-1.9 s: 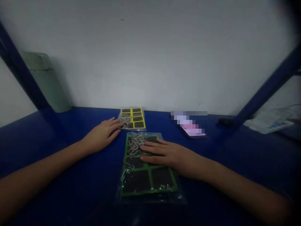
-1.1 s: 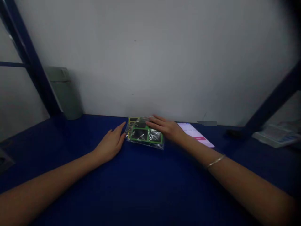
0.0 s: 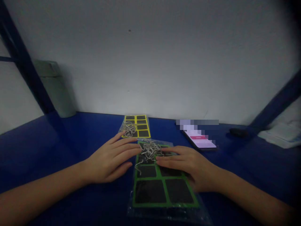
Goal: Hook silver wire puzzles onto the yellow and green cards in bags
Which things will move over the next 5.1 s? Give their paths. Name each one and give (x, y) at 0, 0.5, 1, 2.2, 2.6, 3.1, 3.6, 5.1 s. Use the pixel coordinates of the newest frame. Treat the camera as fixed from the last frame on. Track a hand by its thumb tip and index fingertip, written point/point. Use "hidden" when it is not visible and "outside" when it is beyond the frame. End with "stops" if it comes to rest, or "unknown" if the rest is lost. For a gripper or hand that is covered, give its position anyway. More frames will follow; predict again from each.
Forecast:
green card with black panels: (160, 171) (167, 169) (168, 172) (170, 176) (170, 177) (167, 177) (172, 179) (187, 172)
clear plastic bag: (161, 175) (163, 174) (166, 178) (168, 176) (165, 175) (162, 174) (164, 174) (139, 169)
bunch of silver wire puzzles: (149, 153) (155, 151) (156, 150) (158, 151) (160, 150) (157, 150) (160, 153) (153, 154)
left hand: (128, 162)/(143, 152) (149, 153)/(158, 154) (153, 160)/(161, 157) (152, 166)/(161, 156) (152, 164)/(160, 151) (152, 163)/(158, 148) (148, 160)/(157, 146) (138, 150)/(138, 147)
right hand: (172, 181)/(158, 165) (173, 180)/(163, 165) (174, 180)/(164, 166) (188, 146)/(184, 129) (187, 168)/(174, 143) (184, 171)/(169, 163) (188, 171)/(179, 147) (202, 166)/(177, 152)

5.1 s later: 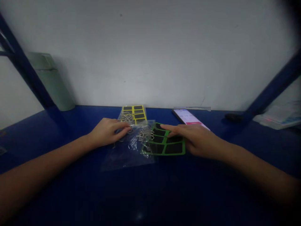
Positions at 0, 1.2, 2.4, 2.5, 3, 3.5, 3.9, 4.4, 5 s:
green card with black panels: (166, 140) (157, 118) stops
clear plastic bag: (130, 146) (133, 148) (143, 153) (143, 153) (142, 152) (136, 147) (135, 142) (136, 134) (133, 125)
bunch of silver wire puzzles: (144, 136) (143, 134) (154, 138) (154, 139) (155, 140) (166, 151) (162, 152) (162, 152) (163, 158)
left hand: (129, 131)/(130, 129) (130, 134)/(132, 133) (136, 138)/(138, 122) (136, 139)/(138, 123) (133, 129)/(136, 116) (132, 117)/(130, 103) (127, 123)/(127, 115) (133, 139)/(137, 130) (130, 147)/(135, 125)
right hand: (184, 140)/(162, 128) (167, 139)/(160, 122) (171, 139)/(157, 130) (171, 139)/(156, 130) (170, 142)/(154, 132) (176, 140)/(166, 129) (170, 138)/(158, 130) (166, 141)/(156, 130) (165, 174)/(149, 152)

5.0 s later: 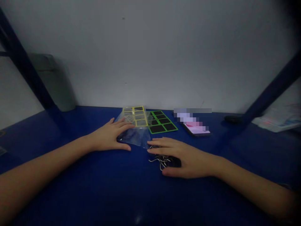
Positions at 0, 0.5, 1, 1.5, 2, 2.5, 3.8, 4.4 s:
yellow card with black panels: (135, 116) (135, 116) (135, 116) (135, 116) (135, 116) (135, 116) (142, 119) (152, 124)
clear plastic bag: (135, 129) (135, 129) (135, 129) (135, 129) (135, 129) (122, 121) (120, 121) (124, 117)
clear plastic bag: (134, 116) (134, 116) (134, 116) (134, 116) (134, 116) (134, 116) (141, 120) (151, 124)
bunch of silver wire puzzles: (163, 160) (165, 171) (166, 172) (173, 170) (170, 167) stops
bunch of silver wire puzzles: (128, 118) (128, 118) (128, 118) (128, 118) (128, 118) (128, 118) (134, 121) (144, 125)
left hand: (130, 149)/(136, 127) (131, 140)/(134, 128) (131, 140)/(134, 128) (131, 141)/(134, 129) (130, 143)/(132, 127) (127, 133)/(130, 124) (125, 133)/(128, 126) (124, 130)/(127, 123)
right hand: (165, 176)/(149, 154) (166, 187)/(149, 174) (166, 198)/(146, 175) (183, 196)/(160, 180) (162, 144)/(154, 140) (149, 128)/(144, 126) (155, 123)/(149, 118) (168, 131)/(157, 122)

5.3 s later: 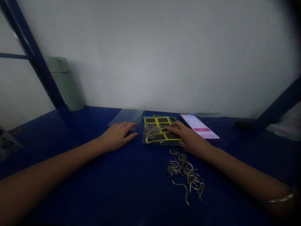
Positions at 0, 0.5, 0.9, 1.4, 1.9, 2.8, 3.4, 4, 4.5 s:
yellow card with black panels: (161, 130) (172, 126) (171, 132) (170, 142) (169, 146) (161, 144) (161, 144) (161, 146) (167, 146)
clear plastic bag: (160, 131) (172, 128) (170, 134) (169, 146) (169, 150) (162, 146) (162, 146) (161, 148) (162, 149)
bunch of silver wire puzzles: (152, 131) (162, 128) (158, 134) (155, 141) (157, 145) (150, 144) (150, 143) (152, 143) (154, 144)
left hand: (138, 134)/(137, 125) (138, 136)/(139, 127) (139, 134)/(140, 118) (146, 150)/(157, 134) (146, 153)/(162, 146) (141, 150)/(156, 147) (142, 151)/(155, 147) (141, 151)/(155, 148) (138, 149)/(152, 148)
right hand: (180, 140)/(165, 128) (182, 133)/(177, 119) (183, 145)/(181, 124) (187, 151)/(180, 137) (187, 155)/(174, 147) (190, 137)/(191, 123) (186, 140)/(192, 114) (186, 145)/(184, 124) (189, 139)/(190, 118)

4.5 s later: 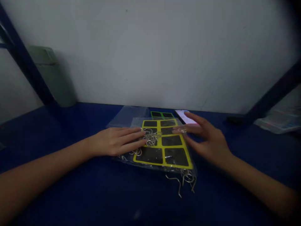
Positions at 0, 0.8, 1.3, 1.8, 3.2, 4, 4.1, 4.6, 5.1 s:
yellow card with black panels: (160, 141) (202, 134) (205, 120) (169, 125) (167, 124) stops
clear plastic bag: (155, 144) (150, 152) (146, 153) (145, 153) (144, 159) (142, 160) (139, 149) (142, 147) (141, 139)
bunch of silver wire puzzles: (147, 139) (145, 148) (146, 148) (147, 149) (152, 153) (159, 157) (156, 155) (158, 157) (158, 154)
left hand: (131, 145)/(145, 144) (132, 150)/(143, 150) (132, 152)/(142, 152) (133, 152)/(143, 151) (131, 144)/(144, 144) (123, 138)/(141, 136) (125, 137)/(141, 140) (131, 135)/(144, 134) (128, 128)/(138, 125)
right hand: (182, 134)/(184, 112) (210, 119)/(221, 102) (207, 115)/(226, 98) (185, 130)/(176, 125) (177, 142)/(166, 132) stops

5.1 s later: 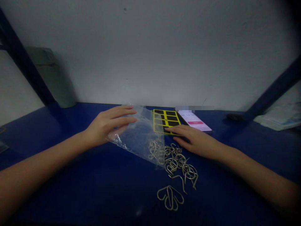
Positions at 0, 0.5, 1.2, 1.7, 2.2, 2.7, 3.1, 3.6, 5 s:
yellow card with black panels: (166, 121) (166, 121) (166, 121) (166, 121) (168, 118) (173, 123) (173, 128) (178, 128) (175, 133)
clear plastic bag: (140, 136) (136, 120) (134, 118) (134, 118) (136, 117) (134, 116) (127, 115) (128, 118) (144, 134)
left hand: (127, 125)/(137, 122) (121, 124)/(130, 119) (129, 129)/(131, 115) (132, 131)/(135, 127) (133, 129)/(135, 120) (137, 129)/(145, 119) (138, 131)/(152, 127) (142, 130)/(144, 122) (151, 153)/(163, 141)
right hand: (175, 139)/(165, 131) (176, 139)/(165, 131) (176, 139)/(165, 130) (172, 135)/(168, 124) (182, 132)/(168, 125) (179, 135)/(168, 126) (185, 139)/(169, 126) (189, 139)/(175, 125) (186, 137)/(171, 129)

